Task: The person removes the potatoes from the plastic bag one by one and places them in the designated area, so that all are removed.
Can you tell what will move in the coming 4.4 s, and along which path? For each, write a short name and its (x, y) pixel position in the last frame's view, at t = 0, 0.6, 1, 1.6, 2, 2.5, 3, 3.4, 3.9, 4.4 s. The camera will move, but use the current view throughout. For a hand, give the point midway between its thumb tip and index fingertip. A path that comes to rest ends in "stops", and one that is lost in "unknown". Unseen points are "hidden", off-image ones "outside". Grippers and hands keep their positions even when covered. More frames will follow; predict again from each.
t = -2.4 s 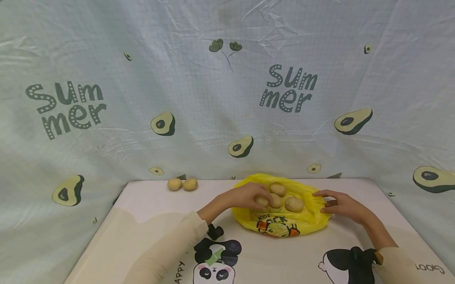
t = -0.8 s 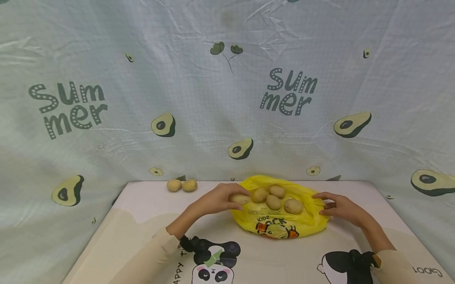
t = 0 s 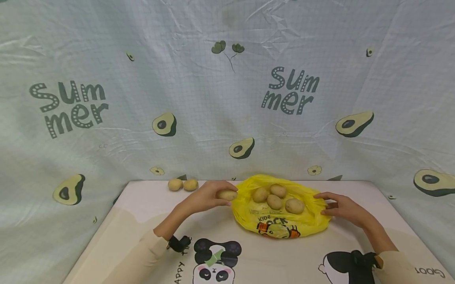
oblong yellow potato: (227, 195) (216, 190) (212, 186) (211, 180) (211, 178) (211, 179) (209, 179) (209, 180) (210, 181) (211, 184)
left hand: (231, 198) (221, 193) (217, 189) (215, 183) (214, 181) (213, 181) (212, 182) (212, 182) (213, 184) (213, 187)

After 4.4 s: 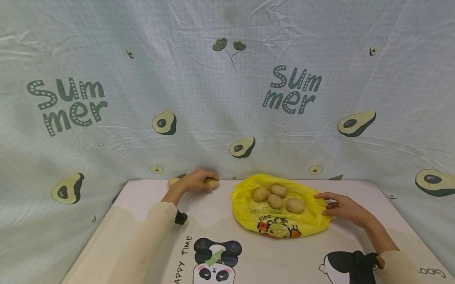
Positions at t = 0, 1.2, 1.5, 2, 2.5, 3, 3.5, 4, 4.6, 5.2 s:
left hand: (213, 186) (211, 187) (213, 183) (233, 184) (245, 191) (254, 193) (265, 198) (275, 194) (284, 194) (296, 205)

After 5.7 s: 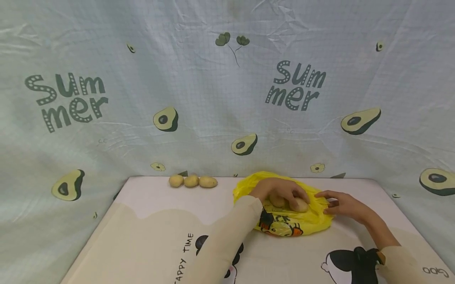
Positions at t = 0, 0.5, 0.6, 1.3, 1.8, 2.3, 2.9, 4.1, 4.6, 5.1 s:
plump yellow potato: (299, 205) (299, 205) (299, 203) (295, 201) (288, 204) (276, 204) (262, 198) (236, 195) (223, 196) (212, 198)
left hand: (302, 206) (300, 208) (300, 207) (296, 205) (292, 211) (282, 212) (266, 202) (241, 199) (227, 199) (216, 202)

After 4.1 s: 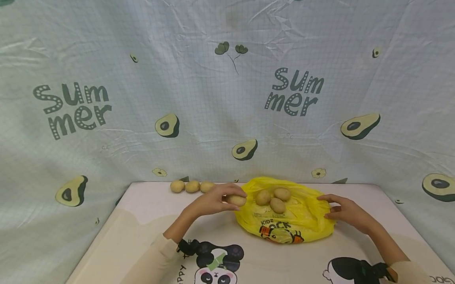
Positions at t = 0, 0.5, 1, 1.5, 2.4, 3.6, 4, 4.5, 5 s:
plump yellow potato: (236, 200) (224, 202) (213, 204) (208, 206) (188, 206) (181, 207) (179, 206) (173, 205) (170, 202)
left hand: (241, 204) (227, 205) (217, 207) (211, 208) (192, 208) (184, 208) (182, 209) (177, 207) (172, 205)

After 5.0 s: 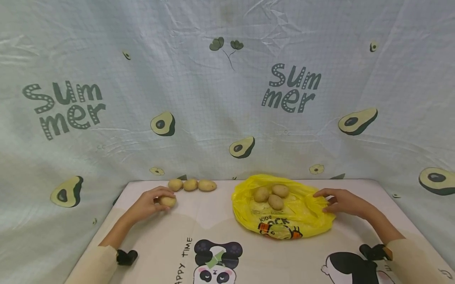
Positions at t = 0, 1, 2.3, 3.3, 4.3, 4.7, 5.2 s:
left hand: (170, 204) (165, 200) (167, 196) (167, 196) (180, 187) (199, 190) (211, 195)

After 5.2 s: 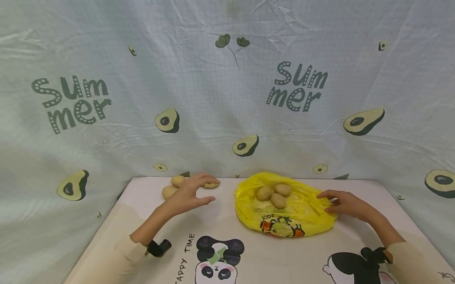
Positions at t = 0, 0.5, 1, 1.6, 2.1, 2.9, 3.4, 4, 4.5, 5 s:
left hand: (214, 192) (232, 192) (241, 192) (255, 190) (263, 187) (265, 194) (264, 197) (265, 197) (265, 196) (266, 190)

